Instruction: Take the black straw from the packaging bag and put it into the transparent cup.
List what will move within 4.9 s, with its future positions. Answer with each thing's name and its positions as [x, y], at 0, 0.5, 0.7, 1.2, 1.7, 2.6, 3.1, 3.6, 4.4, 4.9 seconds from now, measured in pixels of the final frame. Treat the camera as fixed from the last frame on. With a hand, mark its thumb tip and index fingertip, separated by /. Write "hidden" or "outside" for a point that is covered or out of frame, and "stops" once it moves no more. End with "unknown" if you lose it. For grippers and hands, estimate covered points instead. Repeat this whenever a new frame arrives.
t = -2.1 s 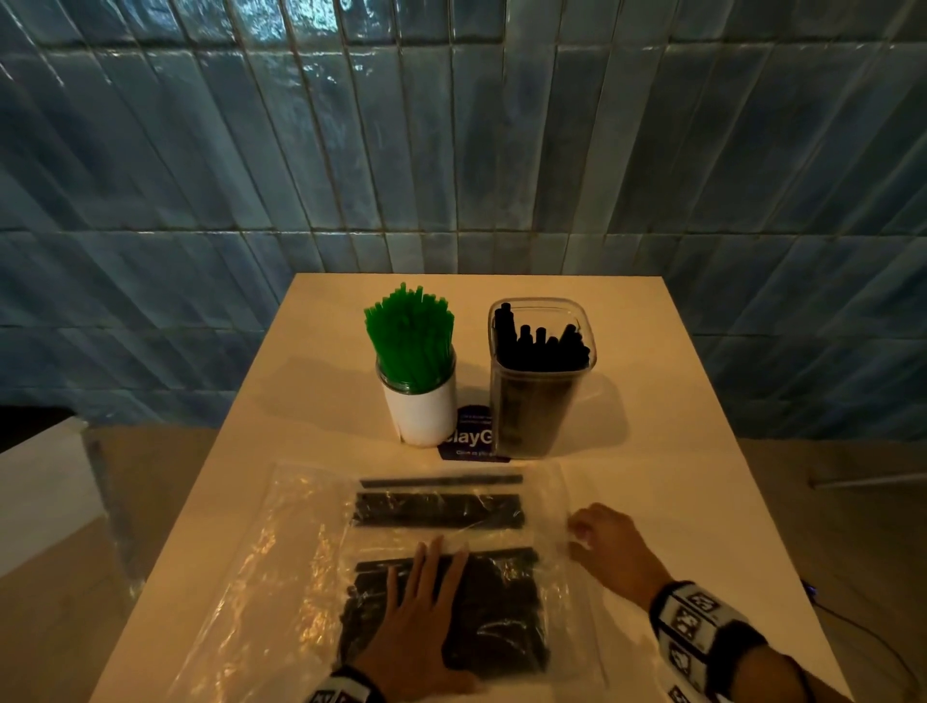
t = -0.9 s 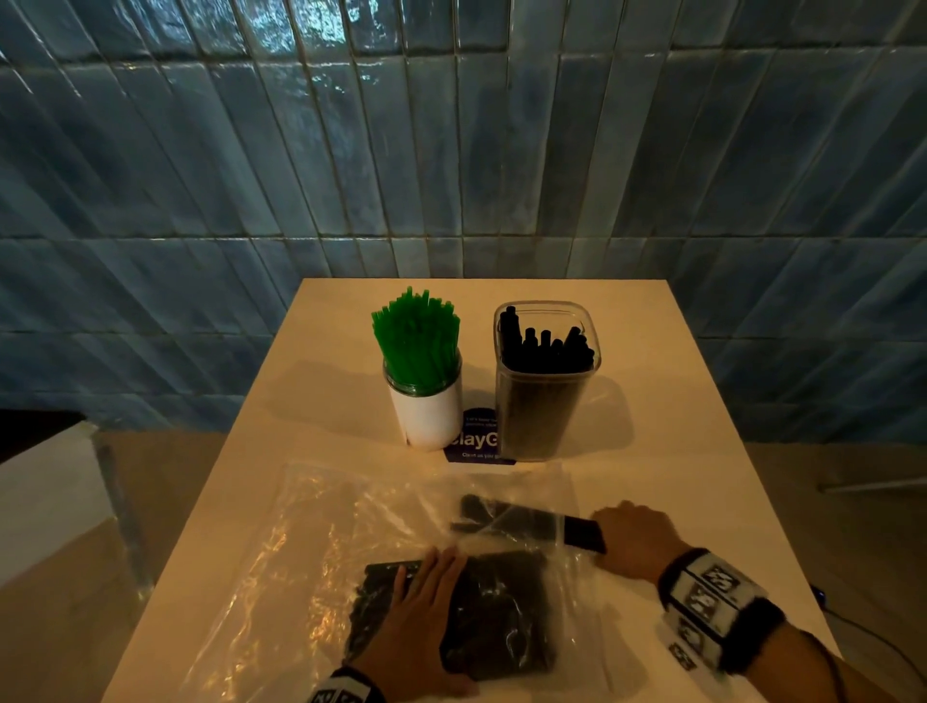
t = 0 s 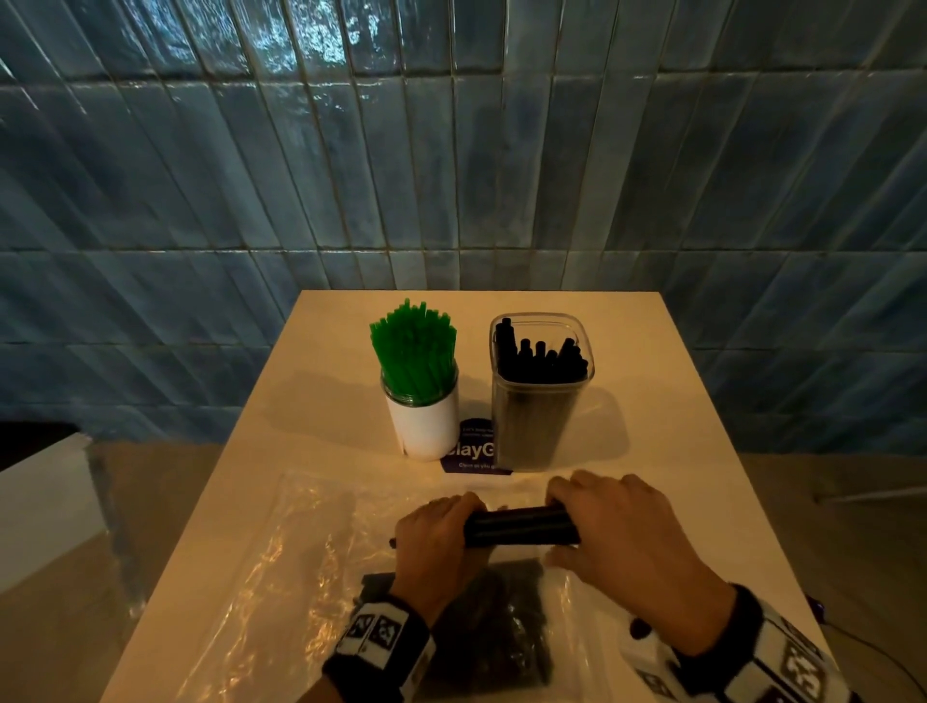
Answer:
clear square container: [536, 393] [536, 393] [536, 393] [538, 395] [555, 412] [554, 427] [544, 422] [538, 403] [534, 394] [534, 394]
bundle of black straws: [500, 528] [564, 466] [593, 448] [717, 240] [621, 358] hidden hidden hidden hidden hidden
left hand: [507, 533]/[488, 527] [575, 512]/[570, 503] [601, 500]/[595, 446] [565, 386]/[510, 274] [574, 472]/[514, 329] [577, 480]/[500, 363] [575, 489]/[494, 355] [556, 418]/[494, 314] [470, 683]/[475, 600] [462, 680]/[458, 587]
right hand: [525, 534]/[529, 487] [569, 485]/[566, 396] [575, 433]/[564, 422] [742, 185]/[748, 183] [639, 324]/[633, 320] [505, 457]/[518, 397] [526, 445]/[541, 385] [526, 402]/[522, 359] [612, 436]/[618, 407] [545, 570]/[536, 569]

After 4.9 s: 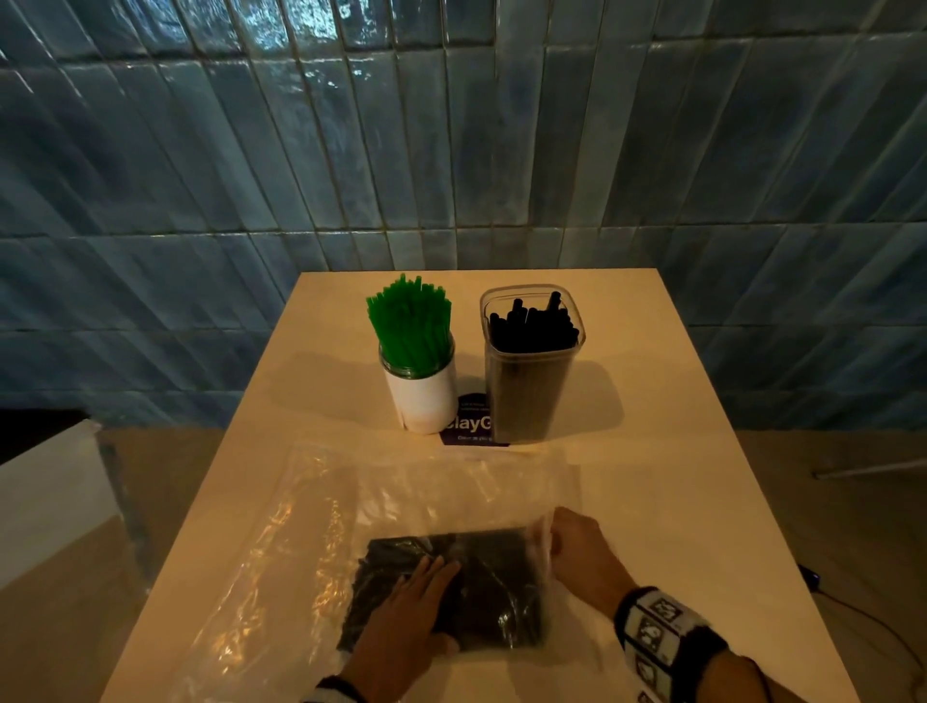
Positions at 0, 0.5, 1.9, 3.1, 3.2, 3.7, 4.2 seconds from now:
bundle of black straws: hidden [447, 546] [593, 491] [545, 506] [526, 513] [539, 478] [562, 465]
clear plastic packaging bag: [394, 565] [396, 569] [399, 564] [409, 541] stops
left hand: [461, 635]/[457, 550] [463, 638]/[461, 558] [464, 634]/[457, 562] [510, 542]/[474, 463] [502, 523]/[484, 493] [521, 510]/[517, 521] [460, 429]/[509, 459]
right hand: [540, 533]/[532, 533] [504, 556]/[506, 545] [650, 503]/[646, 493] [621, 487]/[609, 472] [576, 510]/[573, 490] [529, 461]/[544, 391] [578, 422]/[597, 407]

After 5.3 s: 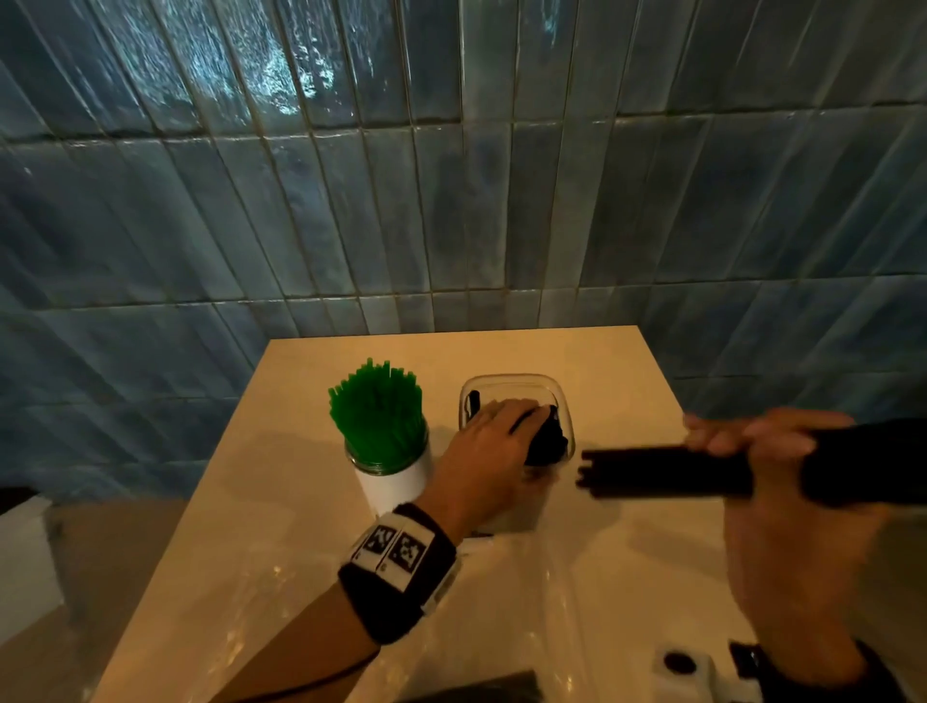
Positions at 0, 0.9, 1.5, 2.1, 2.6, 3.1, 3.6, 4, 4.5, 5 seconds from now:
clear square container: [519, 442] [520, 475] [515, 460] [513, 453] stops
bundle of black straws: [753, 470] [567, 429] hidden hidden hidden hidden hidden hidden hidden hidden
bundle of black straws: hidden hidden hidden hidden hidden outside [420, 702] [444, 684] [682, 596] [497, 678]
clear plastic packaging bag: [398, 623] [398, 623] [398, 623] [398, 623] [398, 623] [376, 697] [375, 686] [378, 691] [377, 699] [387, 653]
left hand: [555, 462]/[546, 406] [564, 541]/[552, 470] [567, 514]/[553, 446] [546, 454]/[483, 332] [535, 464]/[498, 367] outside outside outside outside outside/[488, 610]
right hand: [789, 444]/[769, 439] [540, 421]/[578, 339] [547, 432]/[525, 384] [526, 412]/[521, 358] [539, 412]/[533, 367] [559, 653]/[549, 633] outside/[509, 670] outside/[531, 672] [760, 642]/[747, 619] [601, 662]/[558, 626]

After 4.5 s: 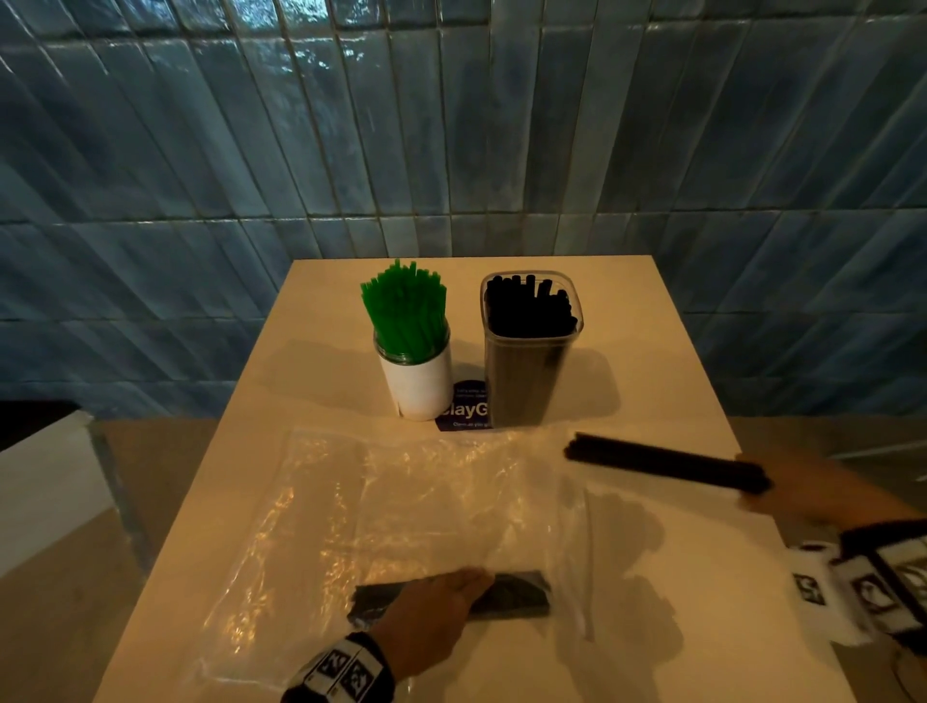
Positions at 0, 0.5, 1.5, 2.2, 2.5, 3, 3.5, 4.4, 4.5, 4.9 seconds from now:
clear square container: [527, 349] [527, 349] [527, 349] [535, 345] [534, 350] [538, 369] [538, 369] [537, 362] [533, 359] [536, 355]
bundle of black straws: [669, 462] [509, 505] [607, 420] [775, 221] [716, 185] [658, 208] [643, 216] [575, 298] [565, 293] [572, 286]
clear plastic packaging bag: [403, 548] [413, 509] stops
left hand: [471, 602]/[496, 559] [516, 548]/[501, 465] [597, 488]/[603, 429] [570, 349]/[544, 264] [563, 382]/[541, 308] [569, 416]/[550, 339] [570, 411]/[549, 339] [565, 410]/[548, 330] [561, 405]/[541, 324] [562, 397]/[544, 318]
right hand: [733, 502]/[723, 487] [596, 499]/[561, 477] [560, 443]/[534, 407] [764, 207]/[774, 210] [703, 154]/[705, 162] [631, 183]/[631, 190] [615, 207]/[613, 202] [546, 288]/[545, 270] [542, 289]/[544, 243] [546, 278]/[549, 246]

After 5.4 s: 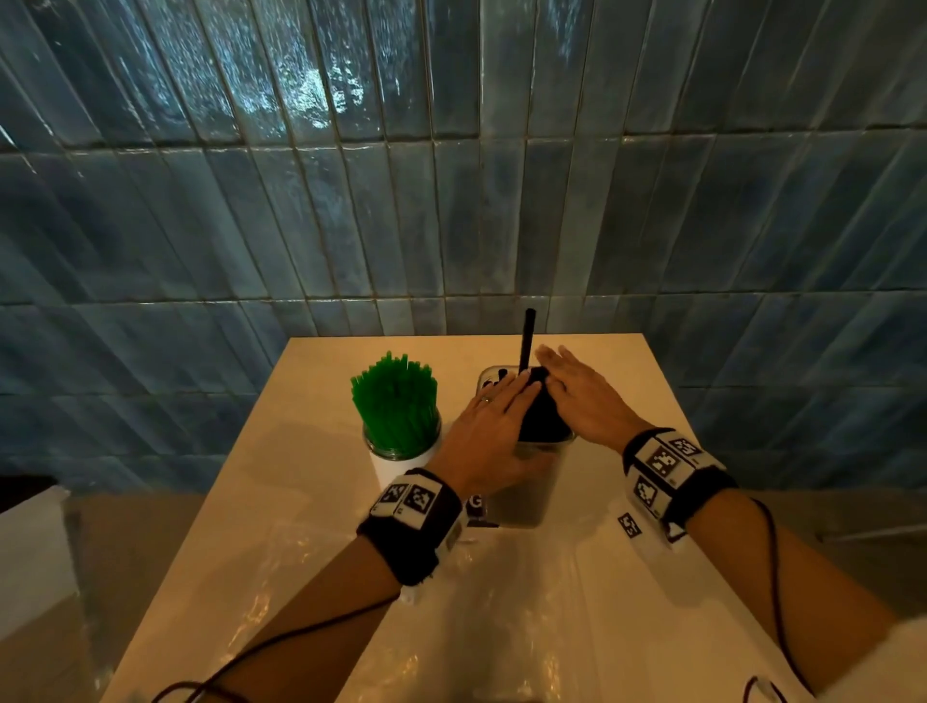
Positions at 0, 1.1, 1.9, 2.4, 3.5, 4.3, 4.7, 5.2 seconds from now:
bundle of black straws: hidden outside outside outside [685, 606] [544, 601] [620, 569] [715, 533]
clear plastic packaging bag: [403, 620] [387, 667] [382, 674] [386, 678] [374, 677] [390, 643] stops
left hand: [556, 452]/[539, 372] outside outside outside outside/[482, 659] [531, 618]/[525, 609] [622, 632]/[627, 543] [620, 462]/[583, 393]
right hand: [547, 378]/[537, 350] [598, 602]/[582, 589] outside/[500, 672] outside [763, 639]/[756, 601] [550, 647]/[551, 531] [555, 595]/[550, 571] [694, 508]/[668, 500]

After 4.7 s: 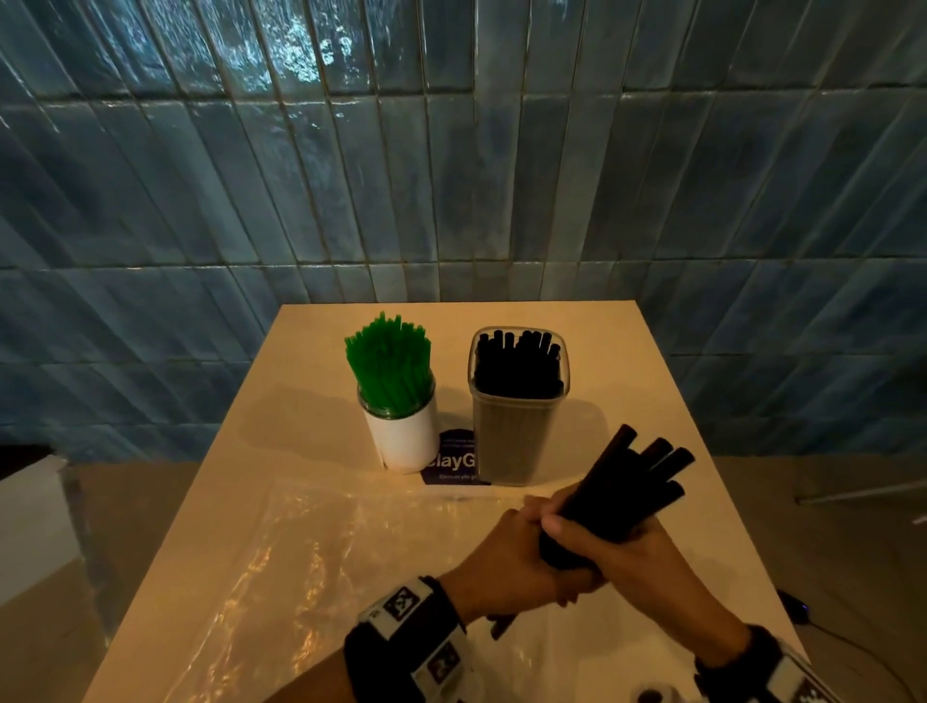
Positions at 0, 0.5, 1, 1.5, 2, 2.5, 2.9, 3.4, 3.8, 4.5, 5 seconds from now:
bundle of black straws: [604, 504] [695, 465] [745, 419] [643, 232] [618, 247] [575, 297] [535, 330] [528, 329] [523, 322] [509, 338] [500, 343]
left hand: [605, 568]/[613, 487] [608, 411]/[574, 347] [568, 409]/[545, 327] [572, 465]/[556, 392] [571, 463]/[555, 386] [570, 461]/[553, 386] [570, 460]/[553, 383] [568, 448]/[550, 372] [566, 436]/[548, 370] [568, 417]/[549, 357] [526, 408]/[470, 348]
right hand: [543, 532]/[539, 513] [677, 450]/[652, 446] [710, 405]/[694, 409] [587, 231]/[584, 226] [578, 234]/[581, 230] [531, 305]/[534, 293] [500, 356]/[493, 327] [517, 342]/[521, 322] [522, 337]/[536, 265] [520, 330]/[508, 304] [481, 298]/[469, 250]

